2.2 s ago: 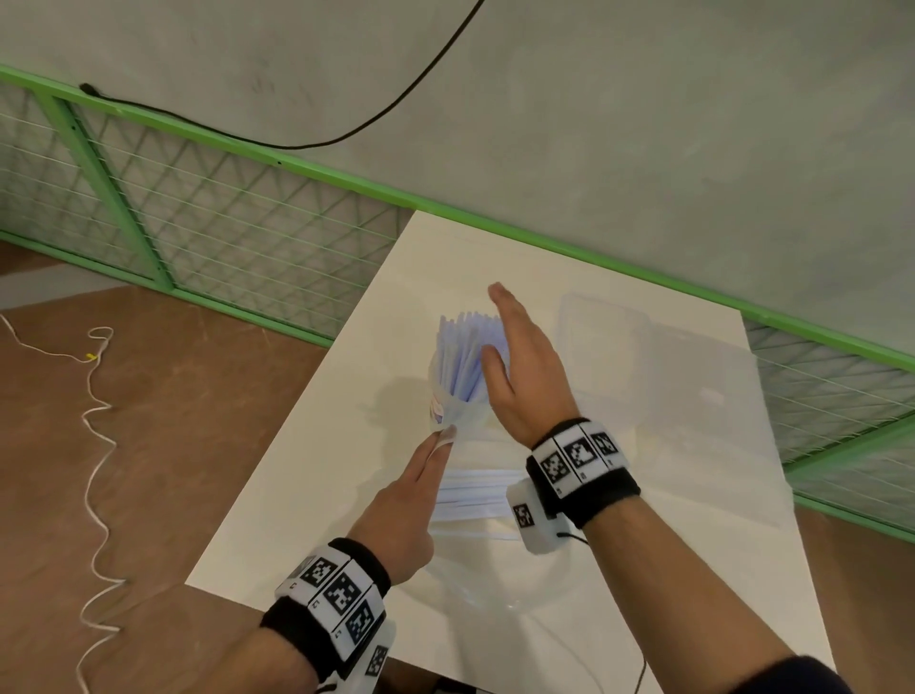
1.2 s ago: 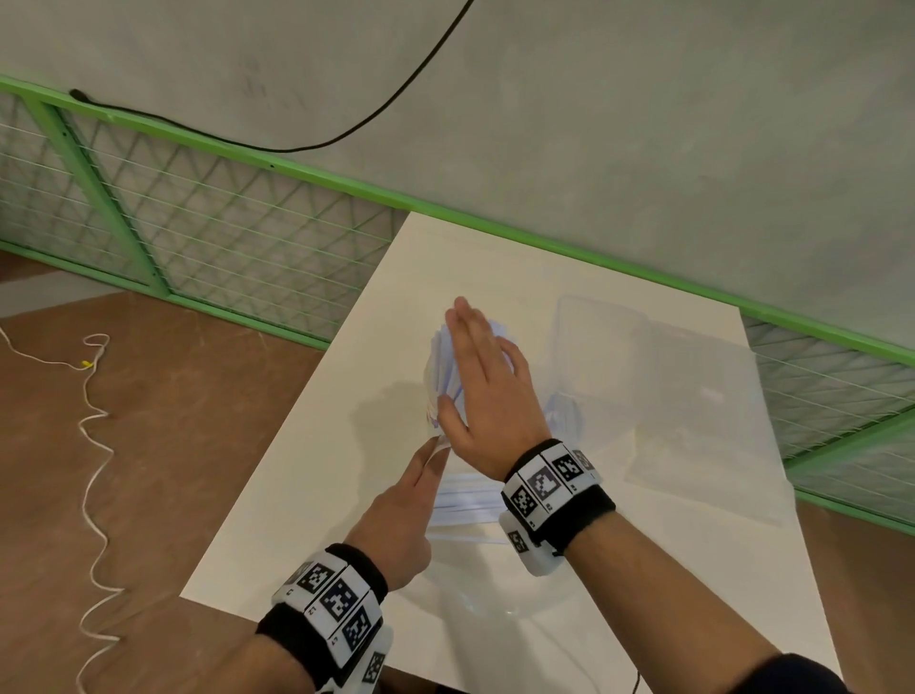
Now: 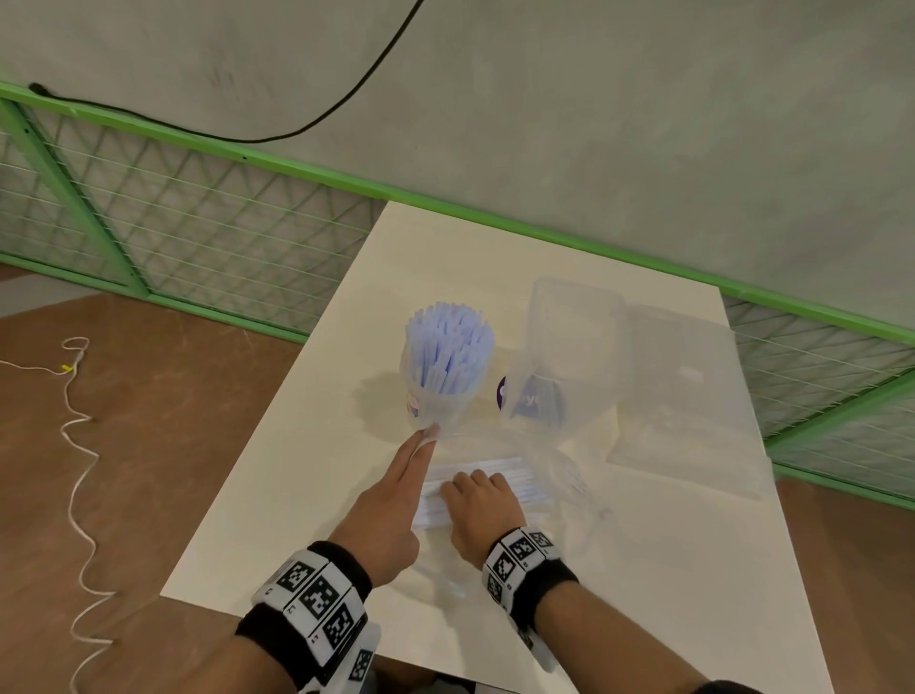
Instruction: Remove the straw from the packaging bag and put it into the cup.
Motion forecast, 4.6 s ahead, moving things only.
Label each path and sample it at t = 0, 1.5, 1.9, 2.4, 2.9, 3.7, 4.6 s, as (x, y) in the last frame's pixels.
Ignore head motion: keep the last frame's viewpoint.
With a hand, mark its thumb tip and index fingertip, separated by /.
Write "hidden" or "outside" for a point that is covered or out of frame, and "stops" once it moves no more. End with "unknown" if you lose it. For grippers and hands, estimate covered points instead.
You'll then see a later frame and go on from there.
bunch of pale blue straws: (480, 488) (523, 491) (525, 462) (483, 304) hidden hidden hidden
right hand: (467, 522)/(453, 500) (495, 486)/(504, 501) (499, 455)/(514, 466) (458, 288)/(465, 294) (428, 342)/(481, 252) (456, 362)/(443, 343) (456, 381)/(431, 350)

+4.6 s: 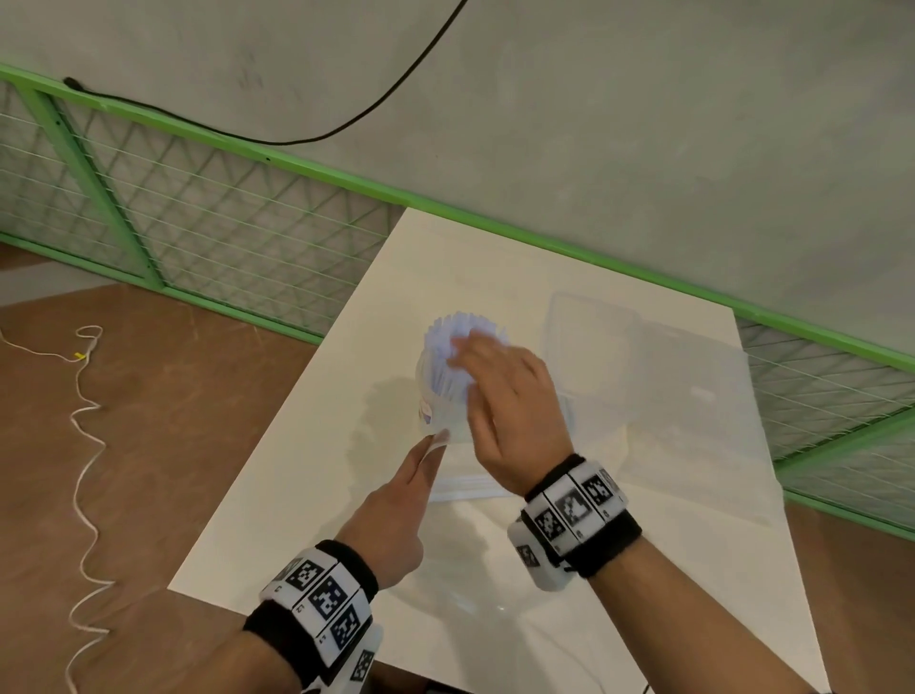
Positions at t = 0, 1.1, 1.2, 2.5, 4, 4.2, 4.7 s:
small bunch of pale blue straws: (472, 489) (525, 493) (524, 499) (584, 392) hidden hidden hidden
left hand: (401, 533)/(445, 436) (408, 520)/(454, 425) (412, 519)/(457, 425) (442, 417)/(449, 363) (463, 365)/(484, 341) (462, 376)/(487, 356) (445, 394)/(453, 338)
right hand: (475, 392)/(451, 360) (484, 474)/(481, 481) (485, 490)/(490, 497) (564, 382)/(566, 381) (489, 378)/(488, 332) (498, 375)/(494, 334) (482, 434)/(485, 358)

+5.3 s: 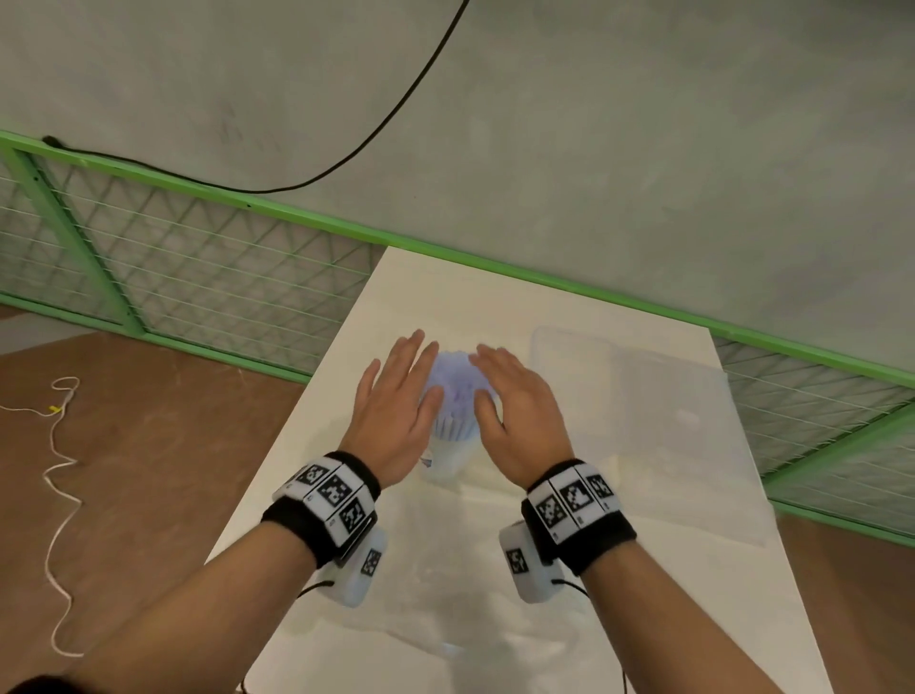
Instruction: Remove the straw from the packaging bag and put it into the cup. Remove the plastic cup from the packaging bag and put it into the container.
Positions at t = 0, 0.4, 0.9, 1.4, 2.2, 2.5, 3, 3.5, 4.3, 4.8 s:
flat clear plastic bag: (460, 580) (460, 580) (460, 580) (460, 580) hidden hidden hidden (654, 601) stops
left hand: (434, 384)/(434, 342) (447, 382)/(451, 342) (431, 370)/(418, 320) unknown
right hand: (482, 393)/(472, 355) (462, 376)/(462, 343) (438, 351)/(454, 332) unknown

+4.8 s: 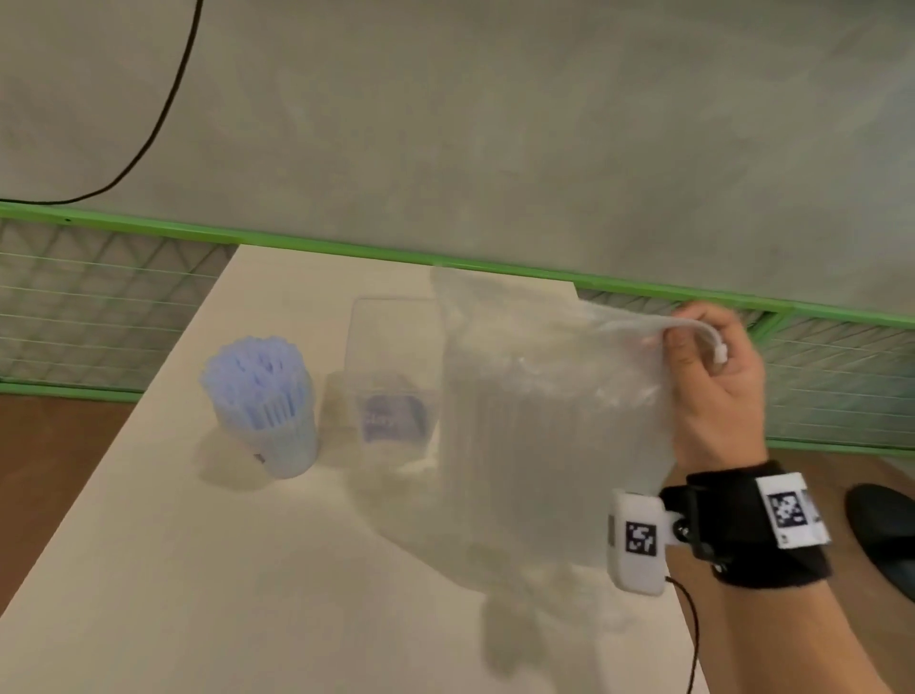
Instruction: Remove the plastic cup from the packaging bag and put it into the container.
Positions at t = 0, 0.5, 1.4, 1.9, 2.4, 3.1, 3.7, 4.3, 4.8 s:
frosted zip bag of clear straws: hidden (382, 473) (416, 503) (410, 493) (389, 482) (383, 487) (396, 484) (409, 510) (401, 512)

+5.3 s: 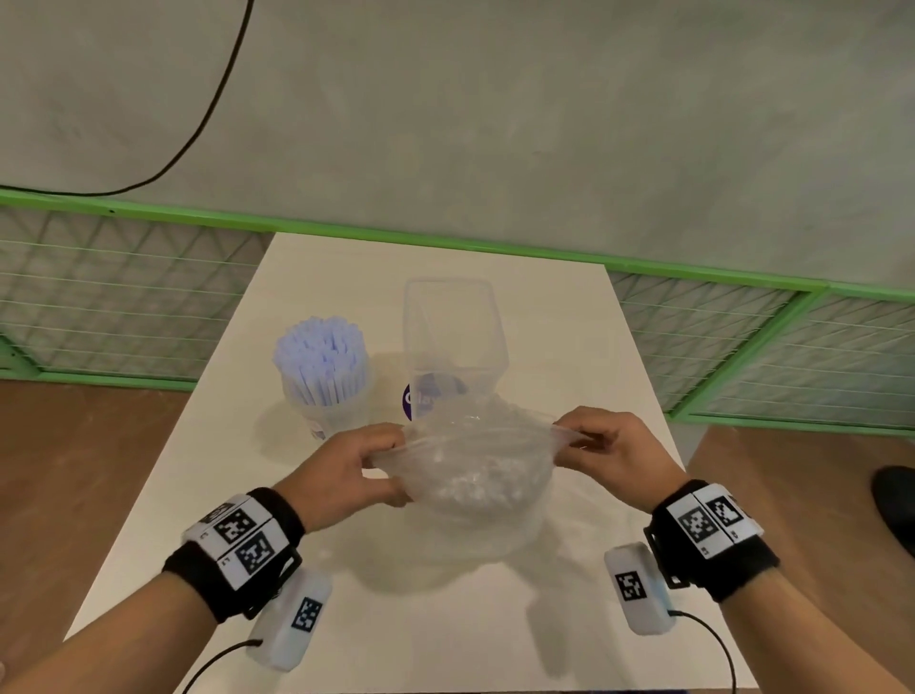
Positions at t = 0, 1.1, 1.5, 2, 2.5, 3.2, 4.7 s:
frosted zip bag of clear straws: (475, 482) (475, 466) (473, 462) (469, 473) (472, 485) (464, 443) (370, 470)
left hand: (419, 499)/(418, 469) (445, 510)/(437, 484) (433, 518)/(447, 509) (453, 538)/(422, 420) (463, 577)/(443, 438) (438, 505)/(403, 421) (365, 527)/(347, 492)
right hand: (552, 459)/(548, 444) (527, 484)/(524, 481) (523, 500)/(506, 508) (499, 539)/(510, 426) (503, 566)/(488, 432) (438, 514)/(491, 447) (430, 456)/(417, 426)

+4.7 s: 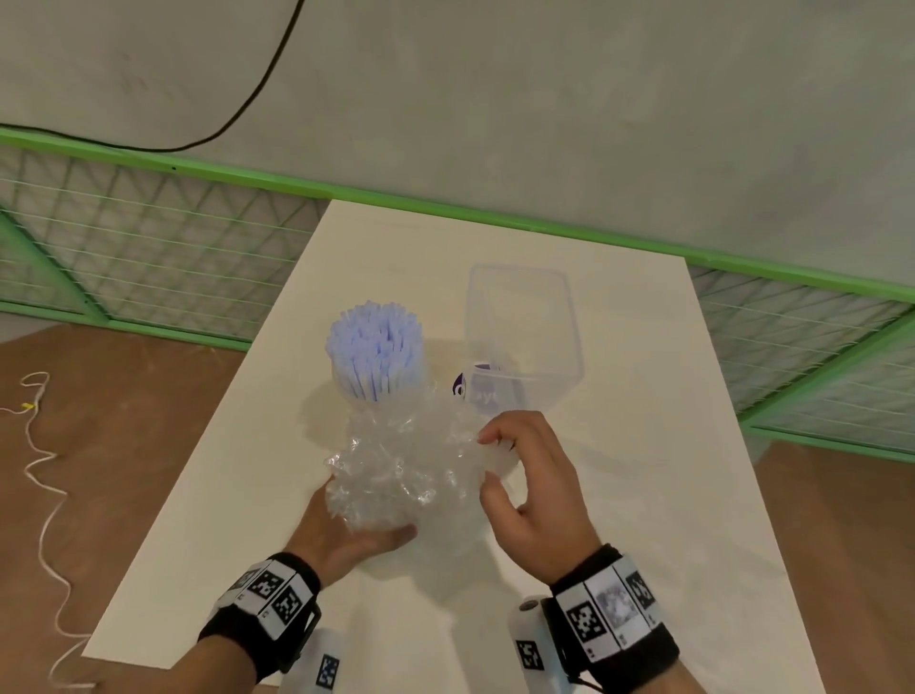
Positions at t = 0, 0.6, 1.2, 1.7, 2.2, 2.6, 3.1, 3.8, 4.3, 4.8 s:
bunch of clear wrapped straws: (495, 455) (504, 422) (530, 409) (620, 192) (480, 327) stops
bunch of clear wrapped straws: hidden hidden hidden hidden hidden hidden hidden (468, 417) (479, 397) (545, 339)
right hand: (490, 476)/(479, 442) (493, 413)/(492, 384) (512, 323)/(519, 298) (666, 59)/(700, 31) (548, 290)/(521, 252) (481, 445)/(459, 395) (468, 426)/(452, 391) (452, 409)/(443, 383) (462, 386)/(455, 365) (565, 254)/(587, 206)

